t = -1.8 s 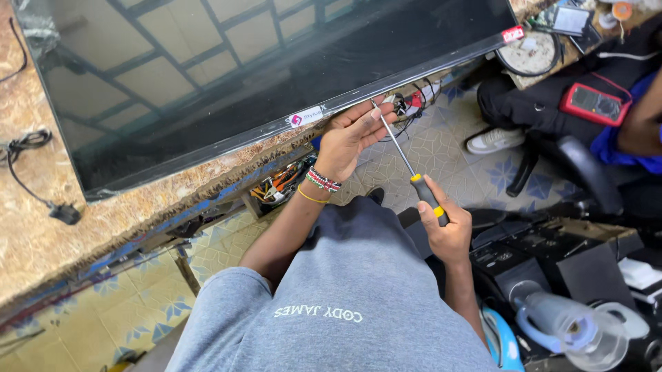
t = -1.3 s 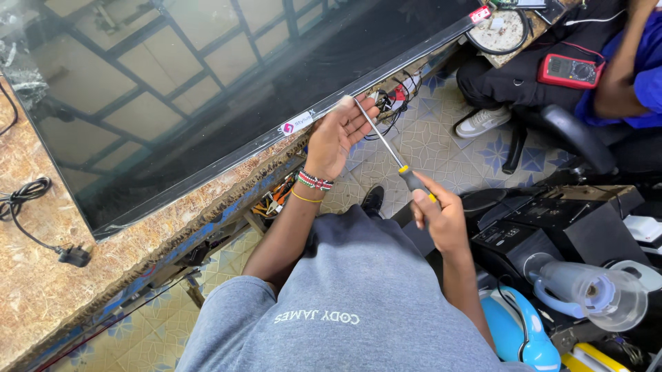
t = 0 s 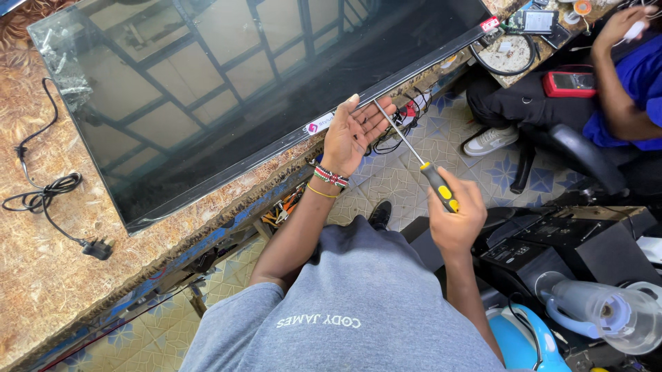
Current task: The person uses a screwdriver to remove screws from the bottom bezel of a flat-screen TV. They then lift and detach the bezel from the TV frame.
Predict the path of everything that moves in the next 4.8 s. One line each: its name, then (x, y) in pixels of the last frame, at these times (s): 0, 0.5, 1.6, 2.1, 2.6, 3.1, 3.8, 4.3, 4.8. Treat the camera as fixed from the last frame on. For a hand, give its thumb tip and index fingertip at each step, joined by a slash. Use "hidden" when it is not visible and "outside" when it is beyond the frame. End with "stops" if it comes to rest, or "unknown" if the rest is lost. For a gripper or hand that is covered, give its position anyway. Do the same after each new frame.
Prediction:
left hand: (354, 97)/(381, 98) (349, 96)/(368, 97) (394, 121)/(402, 114) (395, 125)/(409, 108) (395, 122)/(409, 111) (374, 112)/(378, 101) (373, 114)/(378, 102) (369, 117)/(374, 105) (367, 113)/(375, 104)
right hand: (433, 186)/(442, 168) (444, 192)/(464, 184) (439, 197)/(464, 183) (472, 198)/(438, 192) (480, 208)/(445, 193) (471, 198)/(462, 184) (444, 200)/(459, 189) stops

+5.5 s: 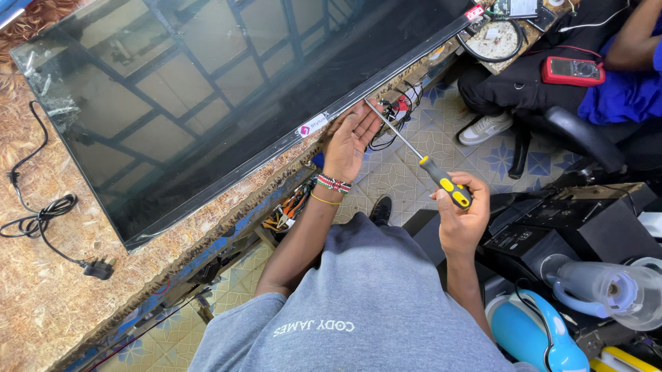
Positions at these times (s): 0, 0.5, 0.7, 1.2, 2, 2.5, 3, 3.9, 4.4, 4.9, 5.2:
left hand: (361, 110)/(369, 100) (361, 109)/(365, 101) (362, 110)/(365, 103) (365, 111)/(370, 103) (364, 110)/(369, 102) (361, 107)/(368, 101) (365, 104)/(370, 104) (364, 100)/(366, 100) (365, 100)/(367, 100) (373, 102)/(370, 101) (372, 103)/(367, 103)
right hand: (442, 191)/(456, 183) (441, 190)/(456, 182) (447, 187)/(459, 177) (482, 174)/(465, 171) (472, 179)/(466, 173) (479, 185)/(461, 173) (473, 185)/(463, 173) (471, 186)/(463, 173) (455, 188)/(473, 170) (457, 190)/(463, 173) (454, 190)/(465, 172)

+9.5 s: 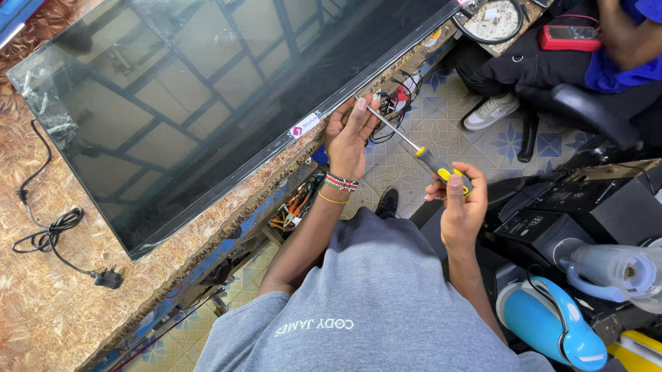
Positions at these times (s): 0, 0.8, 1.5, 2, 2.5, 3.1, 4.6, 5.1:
screwdriver with gray and yellow handle: (420, 152) (422, 152) (417, 156) (421, 156) (422, 157) (425, 157) (334, 217) (327, 222)
left hand: (362, 102)/(357, 97) (366, 99)/(362, 95) (364, 101)/(359, 95) (367, 103)/(363, 92) (363, 102)/(364, 92) (356, 106)/(361, 95) (272, 183)/(271, 165) (271, 183)/(270, 165)
right hand: (456, 177)/(455, 165) (459, 178)/(454, 167) (455, 184)/(452, 171) (460, 182)/(458, 170) (462, 184)/(458, 171) (468, 183)/(461, 172) (352, 235)/(344, 226) (344, 241)/(336, 231)

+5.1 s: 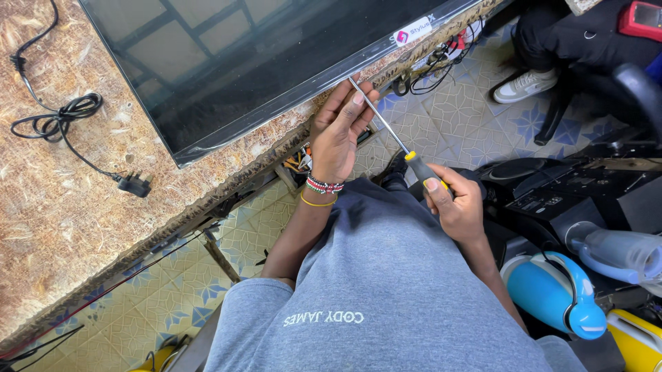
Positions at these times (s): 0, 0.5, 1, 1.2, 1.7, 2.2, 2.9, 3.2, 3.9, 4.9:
screwdriver with gray and yellow handle: (411, 156) (414, 158) (419, 159) (423, 160) (435, 155) (417, 151) (412, 156) stops
small black screw: hidden hidden (341, 112) (342, 104) (341, 100) (344, 96) (346, 104) (341, 115) hidden (352, 80)
left hand: (360, 97)/(357, 76) (363, 101)/(355, 77) (332, 79)/(363, 71) (315, 64)/(370, 68) (326, 63)/(369, 66) (336, 59)/(374, 67) (332, 64)/(375, 68) (331, 85)/(359, 76) (347, 90)/(350, 81) (352, 92)/(352, 80)
right hand: (430, 180)/(418, 169) (435, 180)/(422, 171) (443, 181)/(429, 171) (448, 182)/(434, 171) (457, 180)/(443, 167) (435, 176)/(431, 162) (431, 180)/(423, 166) stops

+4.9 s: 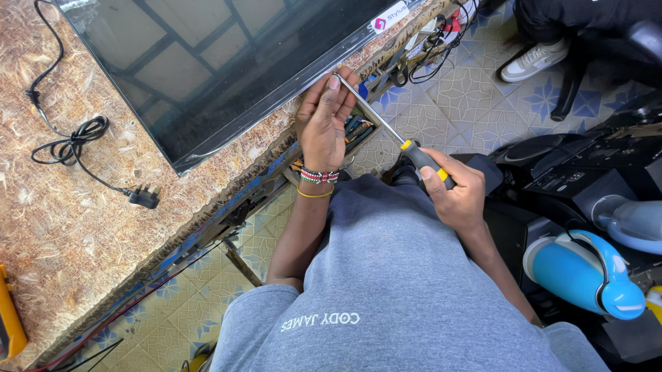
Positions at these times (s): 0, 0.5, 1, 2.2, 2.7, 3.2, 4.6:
left hand: (336, 86)/(335, 74) (338, 85)/(336, 72) (335, 84)/(335, 73) (330, 84)/(335, 73) (326, 83)/(333, 68) (326, 82)/(349, 66) (326, 82)/(350, 66)
right hand: (425, 169)/(419, 154) (426, 167)/(421, 150) (425, 167)/(419, 152) (434, 156)/(427, 139) (436, 154)/(419, 147) (434, 160)/(419, 154) (419, 170)/(438, 153)

